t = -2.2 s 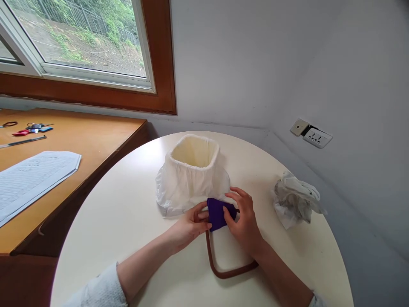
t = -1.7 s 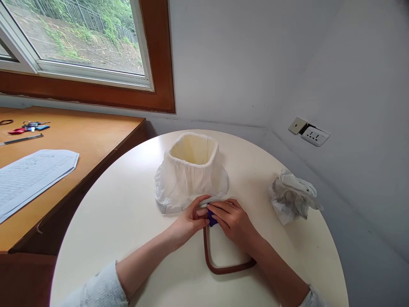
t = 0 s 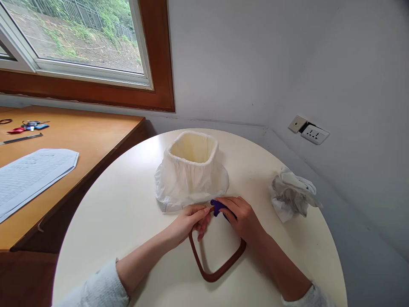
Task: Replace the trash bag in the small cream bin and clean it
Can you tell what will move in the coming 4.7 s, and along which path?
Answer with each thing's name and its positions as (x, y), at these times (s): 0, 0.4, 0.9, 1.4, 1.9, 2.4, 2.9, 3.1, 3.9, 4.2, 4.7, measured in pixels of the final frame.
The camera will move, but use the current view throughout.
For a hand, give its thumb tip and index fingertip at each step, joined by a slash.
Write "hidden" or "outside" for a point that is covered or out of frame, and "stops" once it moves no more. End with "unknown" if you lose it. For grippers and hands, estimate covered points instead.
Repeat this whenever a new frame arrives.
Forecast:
purple cleaning cloth: (219, 207) (225, 204) (229, 202) (229, 203) (221, 213) (220, 212) (244, 197) (240, 202) (224, 212) (223, 213) (234, 203)
brown bin rim ring: (217, 242) (217, 233) (212, 217) (208, 212) (203, 201) (206, 203) (226, 200) (228, 202) (213, 188) (212, 189) (201, 178)
left hand: (211, 208)/(208, 224) (208, 207)/(204, 223) (197, 203)/(197, 218) (189, 206)/(191, 218) (180, 202)/(186, 212) (181, 210)/(190, 216) (212, 226)/(212, 230) (213, 228)/(217, 226) (210, 217)/(211, 219) (208, 214)/(211, 217) (200, 207)/(204, 207)
right hand: (223, 207)/(215, 199) (227, 203)/(221, 191) (230, 200)/(225, 191) (230, 196)/(224, 193) (223, 209)/(216, 211) (223, 205)/(216, 207) (247, 195)/(244, 188) (243, 195)/(238, 193) (222, 210)/(218, 206) (221, 212)/(217, 209) (235, 199)/(230, 200)

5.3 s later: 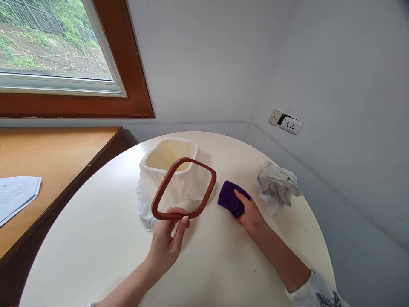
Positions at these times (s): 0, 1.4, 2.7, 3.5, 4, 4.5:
brown bin rim ring: (184, 188) (177, 177) (163, 149) (166, 152) (169, 155) (168, 155)
left hand: (184, 219)/(188, 220) (173, 208)/(178, 207) (140, 150)/(139, 140) (147, 157)/(149, 151) (150, 160)/(154, 151) (150, 160)/(154, 158)
right hand: (234, 190)/(230, 188) (214, 199)/(211, 177) (195, 144)/(185, 135) (200, 152)/(187, 141) (201, 152)/(187, 143) (200, 152)/(185, 144)

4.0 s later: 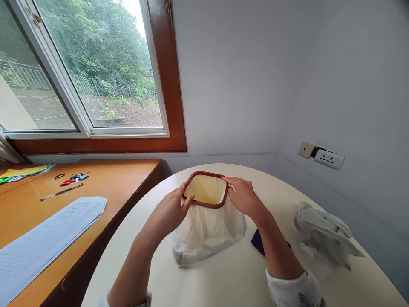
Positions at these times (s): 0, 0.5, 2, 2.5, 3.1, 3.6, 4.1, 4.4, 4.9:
brown bin rim ring: (206, 189) (205, 189) (206, 190) (205, 185) (209, 173) (204, 180) (206, 186) stops
left hand: (194, 194)/(195, 185) (194, 194)/(194, 191) (194, 195)/(194, 189) (193, 189)/(194, 178) (185, 180)/(178, 165) (192, 184)/(192, 175) (195, 191)/(196, 185) stops
right hand: (233, 188)/(220, 178) (232, 188)/(218, 180) (233, 187)/(218, 182) (233, 184)/(219, 174) (224, 183)/(217, 179) (216, 191)/(211, 193) (213, 202)/(213, 207) (210, 198)/(211, 206) (226, 182)/(219, 177)

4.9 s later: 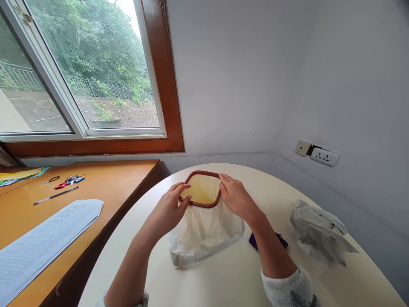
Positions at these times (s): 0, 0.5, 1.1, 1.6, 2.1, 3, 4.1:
brown bin rim ring: (202, 188) (201, 190) (199, 195) (199, 196) (199, 198) (197, 206) (196, 213)
small cream bin lined with a white bag: (204, 218) (203, 219) (200, 223) (200, 223) (200, 224) (199, 242) (199, 259)
left hand: (191, 194)/(192, 188) (189, 195)/(191, 192) (185, 195)/(189, 187) (186, 196)/(189, 192) (185, 196)/(189, 188) (193, 199)/(183, 186) (175, 196)/(178, 208)
right hand: (223, 182)/(216, 177) (223, 183)/(216, 176) (220, 186)/(211, 182) (220, 188)/(212, 186) (221, 192)/(217, 196) (204, 195)/(203, 184) (207, 205)/(211, 202)

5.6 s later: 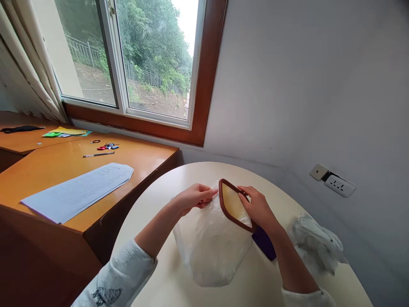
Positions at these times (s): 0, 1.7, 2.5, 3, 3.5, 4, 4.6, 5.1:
brown bin rim ring: (236, 206) (298, 201) (274, 228) (254, 187) (214, 179) (208, 187) (219, 197) (219, 201)
left hand: (221, 193)/(204, 199) (205, 188)/(206, 195) (202, 190)/(203, 198) (200, 189)/(197, 195) (191, 185)/(199, 192) (183, 179)/(189, 183) (197, 187)/(202, 181) (198, 189)/(204, 183)
right hand: (240, 193)/(235, 188) (276, 171)/(270, 176) (262, 187)/(257, 192) (258, 186)/(254, 173) (237, 178)/(231, 169) (230, 188)/(234, 200) (243, 204)/(245, 220) (243, 208)/(247, 227)

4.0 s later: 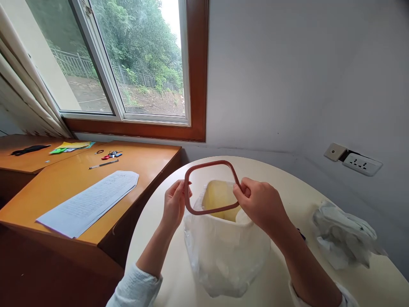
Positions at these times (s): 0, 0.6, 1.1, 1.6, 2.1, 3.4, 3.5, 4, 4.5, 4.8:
purple cleaning cloth: (301, 235) (301, 235) (301, 235) (301, 235) (301, 235) (301, 235) (301, 235) (301, 235) (301, 235) (295, 227)
brown bin rim ring: (213, 188) (226, 198) (227, 201) (226, 202) (227, 200) (226, 200) (226, 200) (227, 199) (228, 206) (231, 214)
small cream bin lined with a white bag: (226, 235) (226, 235) (228, 235) (227, 235) (228, 235) (227, 230) (227, 229) (227, 229) (231, 237) (237, 241)
left hand: (185, 182)/(192, 185) (201, 189)/(206, 181) (202, 191)/(208, 184) (203, 192)/(210, 184) (204, 194)/(210, 184) (204, 194)/(210, 187) (203, 194)/(209, 187) (201, 194)/(209, 187) (203, 206)/(207, 194) (204, 220)/(212, 203)
right hand: (238, 186)/(244, 199) (254, 202)/(259, 220) (255, 207)/(262, 227) (254, 206)/(261, 228) (252, 202)/(258, 215) (250, 202)/(243, 183) (251, 202)/(243, 183) (254, 202)/(247, 182) (263, 206)/(264, 184) (279, 236)/(274, 217)

